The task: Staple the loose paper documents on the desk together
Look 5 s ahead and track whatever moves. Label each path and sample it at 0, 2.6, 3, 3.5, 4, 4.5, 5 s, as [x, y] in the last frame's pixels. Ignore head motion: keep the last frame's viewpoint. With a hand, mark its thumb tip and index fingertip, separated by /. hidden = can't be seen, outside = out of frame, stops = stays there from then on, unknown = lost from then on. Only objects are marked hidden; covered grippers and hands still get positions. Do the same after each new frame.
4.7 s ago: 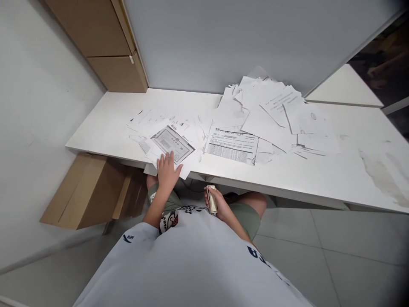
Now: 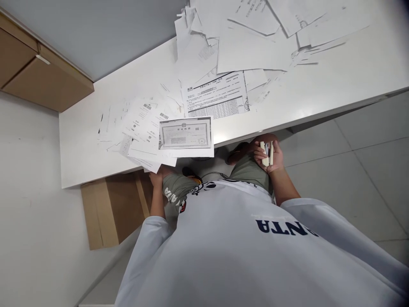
cream stapler: [268, 153] [252, 165] [238, 166] [234, 169] [213, 185] [218, 157] [254, 158]
certificate with dark border: [185, 136] [185, 136] [185, 136] [185, 136] [185, 136] [191, 131] [231, 119]
left hand: [160, 168]/[154, 169] [210, 183]/[213, 184] [203, 190]/[205, 190] [158, 153]/[149, 143] [158, 161]/[164, 153] [163, 167]/[169, 160] [163, 168]/[170, 161]
right hand: [273, 139]/[258, 143] [251, 153]/[243, 158] [230, 158]/[233, 160] [228, 163]/[232, 161] [206, 178]/[206, 169] [209, 154]/[215, 133] [246, 152]/[258, 134]

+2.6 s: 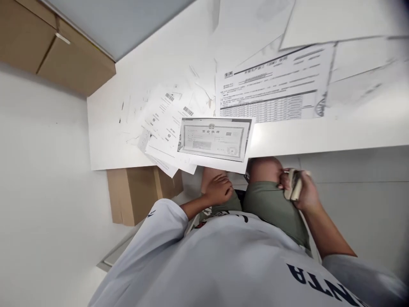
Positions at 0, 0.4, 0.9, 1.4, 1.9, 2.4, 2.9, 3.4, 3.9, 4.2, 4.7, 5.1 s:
cream stapler: [293, 185] [272, 180] [265, 182] [236, 207] [251, 177] [306, 188] [305, 197] [305, 201] [305, 203] [319, 216] [301, 212] [294, 212]
certificate with dark border: [215, 142] [215, 142] [215, 142] [215, 142] [219, 133] [281, 125] [276, 132] [277, 136] [278, 139] [288, 147] [312, 167] [310, 162]
small sheet with two barcodes: [169, 119] [169, 119] [169, 119] [169, 119] [169, 119] [169, 119] [169, 119] [193, 135] [192, 139] [181, 146] [265, 158] [263, 163]
left hand: [230, 190]/[233, 192] [220, 197]/[223, 196] [175, 154]/[166, 139] [174, 163]/[182, 153] [179, 170]/[187, 163] [178, 172]/[188, 164] [188, 176]/[194, 164] [209, 176]/[209, 159] [219, 170]/[216, 152] [182, 164]/[193, 161] [222, 171]/[237, 164] [230, 182]/[219, 172]
right hand: [297, 170]/[283, 172] [264, 168]/[266, 170] [259, 175]/[265, 172] [228, 200]/[231, 187] [240, 174]/[254, 146] [296, 181]/[325, 156] [293, 190]/[312, 162] [291, 195]/[307, 170] [292, 199]/[306, 172] [309, 209]/[327, 181] [283, 211]/[292, 182] [275, 213]/[278, 186]

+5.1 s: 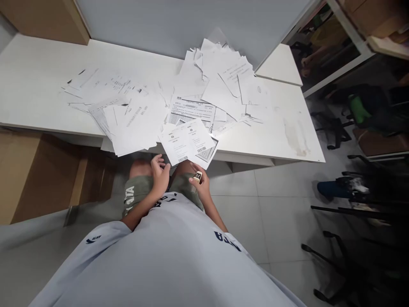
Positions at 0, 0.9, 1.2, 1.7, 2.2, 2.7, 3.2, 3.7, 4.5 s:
cream stapler: [197, 178] [185, 182] [182, 187] [185, 189] [181, 189] [172, 181] [171, 180] [169, 177] [166, 164]
certificate with dark border: [206, 152] [208, 155] [208, 155] [208, 155] [208, 155] [208, 155] [207, 154] [206, 154] [199, 160]
left hand: [167, 162]/[161, 154] [189, 181]/[190, 178] [188, 183]/[189, 184] [191, 183]/[192, 187] [183, 177]/[188, 184] [177, 176]/[178, 175] [179, 177]/[175, 178] [177, 173]/[173, 174] [172, 158]/[168, 146]
right hand: [189, 178]/[193, 165] [181, 183]/[183, 179] [182, 184]/[181, 182] [185, 186]/[188, 186] [183, 186]/[184, 182] [214, 160]/[214, 154] [209, 163]/[213, 156] [208, 153]/[212, 142] [209, 152]/[207, 146]

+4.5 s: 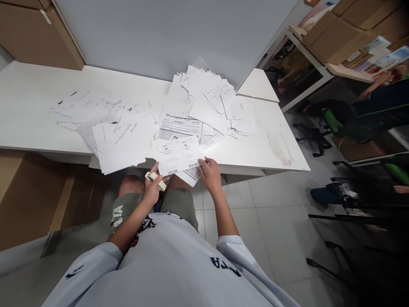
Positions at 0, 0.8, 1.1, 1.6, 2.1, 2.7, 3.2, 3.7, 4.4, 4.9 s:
cream stapler: [156, 181] [162, 182] [164, 180] [170, 178] [167, 175] [156, 161] [158, 157] [157, 158] [155, 172] [163, 204]
certificate with dark border: [190, 175] [194, 149] hidden hidden hidden hidden hidden hidden hidden hidden
small sheet with two barcodes: [180, 155] [184, 161] [188, 158] [191, 160] [195, 152] [188, 139] [188, 135] [188, 136] stops
left hand: [162, 175]/[158, 162] [164, 174]/[161, 166] [166, 172]/[166, 167] [174, 171]/[174, 161] [173, 171]/[171, 161] [167, 160]/[162, 150] [167, 157]/[163, 149] [167, 157]/[164, 149] [166, 170]/[160, 170] [165, 196]/[166, 198]
right hand: [200, 166]/[198, 160] [189, 182]/[183, 180] [190, 180]/[184, 175] [206, 173]/[207, 169] [209, 162]/[211, 158] [207, 145]/[210, 142] [207, 145]/[210, 141] [205, 145]/[209, 142] stops

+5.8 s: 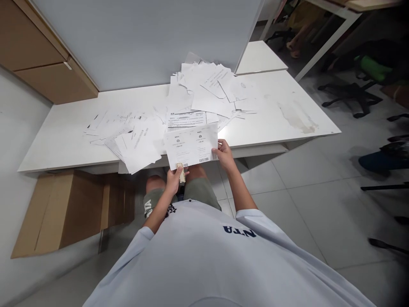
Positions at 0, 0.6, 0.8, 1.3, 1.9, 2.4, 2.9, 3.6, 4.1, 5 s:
cream stapler: [181, 173] [178, 175] [178, 175] [175, 174] [172, 176] [171, 175] [170, 175] [170, 175] [170, 175] [154, 186]
small sheet with two barcodes: [192, 147] [187, 155] [187, 156] [185, 157] [189, 153] [190, 153] [190, 153] [190, 152] [187, 149] [204, 100]
left hand: [182, 166]/[182, 162] [180, 167]/[178, 163] [179, 166]/[177, 163] [177, 166]/[175, 163] [172, 169]/[174, 166] [170, 169]/[173, 166] [170, 168]/[172, 167] [170, 167]/[171, 167] [169, 167]/[172, 167] [153, 180]/[154, 179]
right hand: [212, 148]/[215, 143] [209, 155]/[212, 149] [208, 156]/[211, 149] [207, 157]/[209, 150] [210, 155]/[212, 149] [211, 155]/[214, 149] [211, 156]/[213, 150] [210, 156]/[212, 150] [208, 154]/[210, 149] [163, 146]/[163, 132]

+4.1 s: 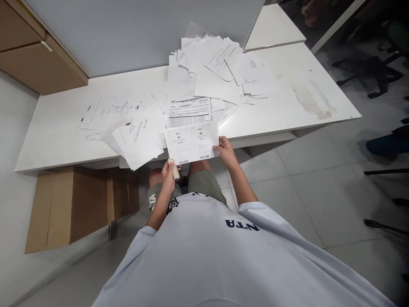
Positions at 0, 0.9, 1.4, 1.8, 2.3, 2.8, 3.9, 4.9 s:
cream stapler: [173, 169] [156, 180] [158, 177] [157, 176] [155, 176] [173, 162] [157, 185] [138, 145]
small sheet with two barcodes: [192, 143] [215, 83] stops
large white sheet with title: [141, 140] [141, 140] [141, 134] [172, 119] [211, 136] [204, 134] [177, 158] [155, 115]
sheet with dense printed text: [109, 140] [109, 140] [109, 140] [109, 140] [109, 140] [109, 140] [117, 140] [154, 115]
left hand: [172, 161]/[174, 160] [155, 174]/[156, 173] [155, 171]/[157, 170] unknown
right hand: [213, 146]/[215, 140] [164, 139]/[163, 123] [161, 146]/[153, 146] [210, 122]/[206, 126] [231, 143]/[228, 145] [222, 147]/[221, 145] [121, 147]/[120, 138] [190, 119]/[189, 106]

